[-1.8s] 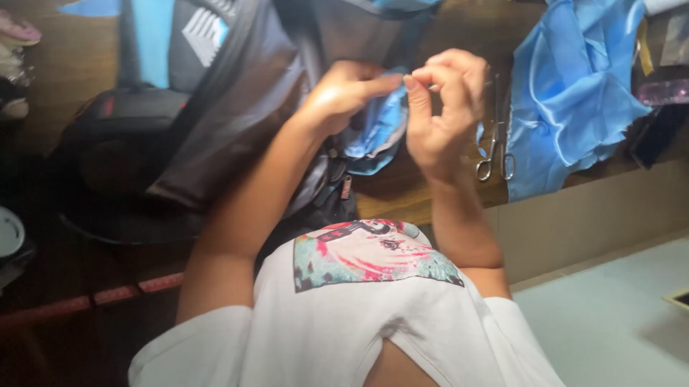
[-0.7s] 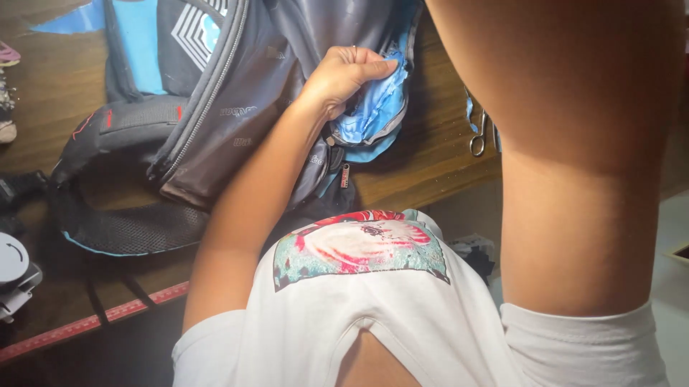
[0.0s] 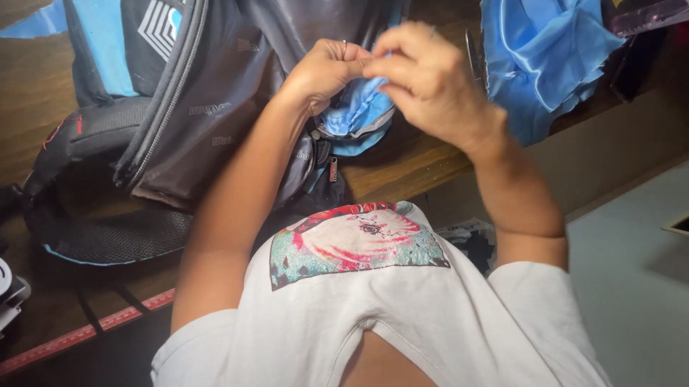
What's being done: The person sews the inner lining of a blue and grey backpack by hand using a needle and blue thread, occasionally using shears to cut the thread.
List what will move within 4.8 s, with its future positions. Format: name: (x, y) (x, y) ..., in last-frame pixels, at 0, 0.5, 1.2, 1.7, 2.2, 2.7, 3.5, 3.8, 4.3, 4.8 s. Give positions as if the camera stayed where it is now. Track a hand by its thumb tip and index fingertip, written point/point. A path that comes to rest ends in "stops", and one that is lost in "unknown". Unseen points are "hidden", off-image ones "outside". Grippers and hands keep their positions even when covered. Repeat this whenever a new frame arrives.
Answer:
sewing needle with blue thread: (368, 65) (379, 110) (486, 129) (541, 121) (469, 129) (424, 147) (424, 121) (425, 124) (427, 123) (422, 120)
light blue satin backpack lining: (357, 105) (359, 96) (373, 109) (378, 115) (375, 117) (377, 127) (380, 122) stops
left hand: (378, 66)/(378, 68) (380, 65)/(371, 70) (409, 84)/(400, 85) (415, 90)/(394, 102) (405, 96)/(402, 100) (416, 120)/(393, 114) (412, 105)/(402, 102) stops
right hand: (377, 79)/(367, 69) (399, 111)/(387, 121) (497, 136)/(494, 138) (558, 138)/(554, 119) (479, 117)/(499, 93) (408, 148)/(433, 152) (433, 121)/(430, 124) (434, 123)/(432, 127) (437, 122)/(433, 127) (431, 120)/(427, 125)

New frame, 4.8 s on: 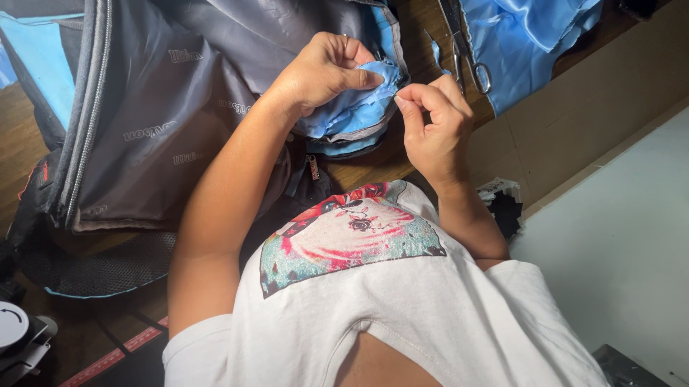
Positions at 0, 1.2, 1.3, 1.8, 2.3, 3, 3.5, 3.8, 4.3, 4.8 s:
sewing needle with blue thread: (394, 95) (399, 96) (397, 96) (393, 94) (386, 107) (356, 69) (369, 37) (367, 88) (393, 109) (413, 111)
light blue satin backpack lining: (353, 103) (355, 104) (354, 103) (353, 107) (348, 113) (349, 120) (347, 123) (343, 119) (353, 115) (354, 115)
left hand: (382, 83)/(375, 76) (381, 83)/(373, 75) (381, 82)/(373, 74) (382, 86)/(377, 81) (371, 103)/(378, 59) (373, 111)/(381, 91) (381, 115)/(373, 107) (375, 100)/(387, 97) (378, 98)/(392, 82) (379, 99)/(391, 81)
right hand: (404, 92)/(401, 98) (410, 94)/(405, 99) (408, 93)/(403, 98) (388, 97)/(401, 94) (379, 109)/(395, 106) (355, 68)/(372, 70) (380, 30)/(376, 35) (372, 99)/(376, 90) (397, 109)/(400, 111) (419, 111)/(423, 112)

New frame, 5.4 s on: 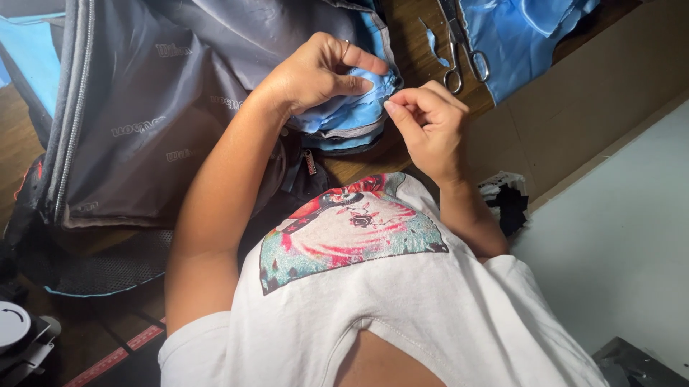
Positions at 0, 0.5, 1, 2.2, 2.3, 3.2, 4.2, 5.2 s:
sewing needle with blue thread: (385, 99) (385, 100) (380, 95) (369, 85) (366, 83) (395, 87) (381, 95) (360, 80)
left hand: (372, 88)/(385, 70) (371, 87)/(385, 67) (370, 88)/(385, 67) (371, 88)/(386, 72) (366, 94)/(388, 73) (363, 87)/(387, 67) (365, 87)/(386, 66) (350, 84)/(384, 68)
right hand: (389, 101)/(392, 104) (387, 101)/(391, 105) (384, 96)/(387, 100) (363, 92)/(375, 76) (366, 84)/(371, 82) (400, 83)/(405, 86) (384, 98)/(385, 95) (363, 80)/(362, 78)

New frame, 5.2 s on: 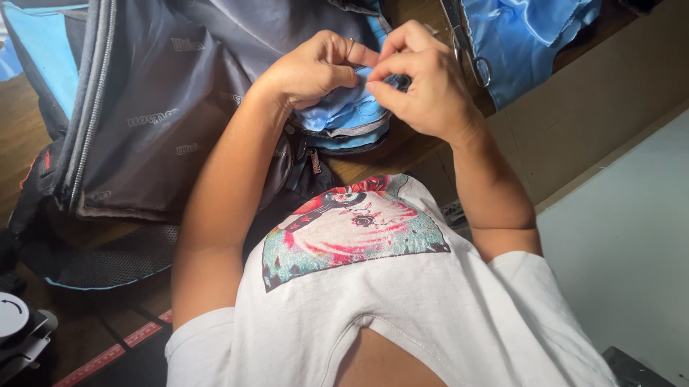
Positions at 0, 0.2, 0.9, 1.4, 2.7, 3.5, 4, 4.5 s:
sewing needle with blue thread: (367, 81) (357, 71) (314, 120) (272, 179) (365, 88) (426, 110) (378, 82) (376, 72)
light blue satin backpack lining: (347, 108) (344, 107) (354, 100) (362, 95) (335, 79) (343, 84) (342, 80) (341, 78)
left hand: (357, 85)/(390, 71) (364, 84)/(368, 84) (370, 100)/(389, 90) (383, 56)/(378, 56) (349, 37)/(324, 74) (362, 58)/(355, 67) (356, 48)/(341, 61) (357, 48)/(340, 49)
right hand: (370, 81)/(370, 79) (361, 70)/(374, 75) (317, 118)/(321, 111) (274, 180)/(276, 183) (364, 90)/(377, 96) (453, 90)/(464, 90) (383, 86)/(380, 79) (383, 75)/(379, 74)

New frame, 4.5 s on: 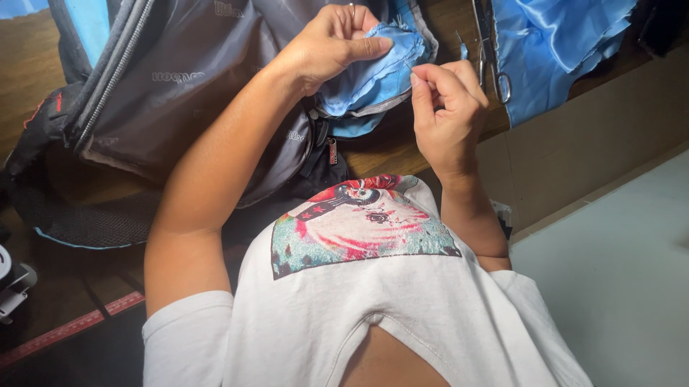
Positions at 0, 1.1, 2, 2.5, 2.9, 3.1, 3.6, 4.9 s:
sewing needle with blue thread: (411, 70) (416, 74) (409, 70) (466, 75) (415, 77) (415, 75) (410, 72) hidden
light blue satin backpack lining: (371, 72) (375, 82) (370, 83) (372, 82) (372, 82) (372, 82) (371, 82) (368, 91)
left hand: (392, 45)/(375, 43) (400, 63)/(403, 50) (394, 59)/(403, 49) (398, 63)/(405, 51) (397, 62)/(405, 50) (397, 62)/(404, 50) (395, 63)/(404, 50) (394, 68)/(405, 57)
right hand: (418, 74)/(414, 72) (429, 76)/(421, 74) (418, 72)/(415, 74) (483, 54)/(486, 60) (428, 72)/(421, 77) (427, 74)/(421, 78) (416, 73)/(416, 76) (425, 35)/(416, 65)

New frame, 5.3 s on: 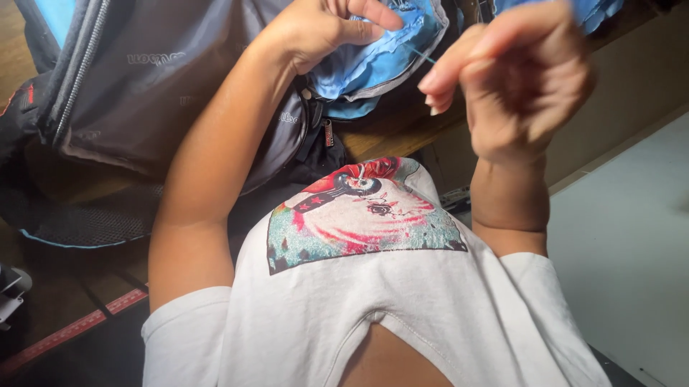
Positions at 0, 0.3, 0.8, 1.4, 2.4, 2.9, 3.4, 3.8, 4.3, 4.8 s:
sewing needle with blue thread: (461, 62) (406, 58) (405, 52) (405, 55) (398, 51) (391, 46) (424, 36) (462, 25) (416, 64) (406, 54)
left hand: (381, 34)/(395, 22) (384, 53)/(397, 26) stops
right hand: (471, 57)/(484, 47) (418, 50)/(415, 56) (421, 47)/(413, 51) (419, 52)/(413, 58) (404, 52)/(403, 52) (385, 51)/(400, 31) outside/(394, 6) (477, 16)/(482, 23) (427, 59)/(427, 64) (418, 52)/(412, 54)

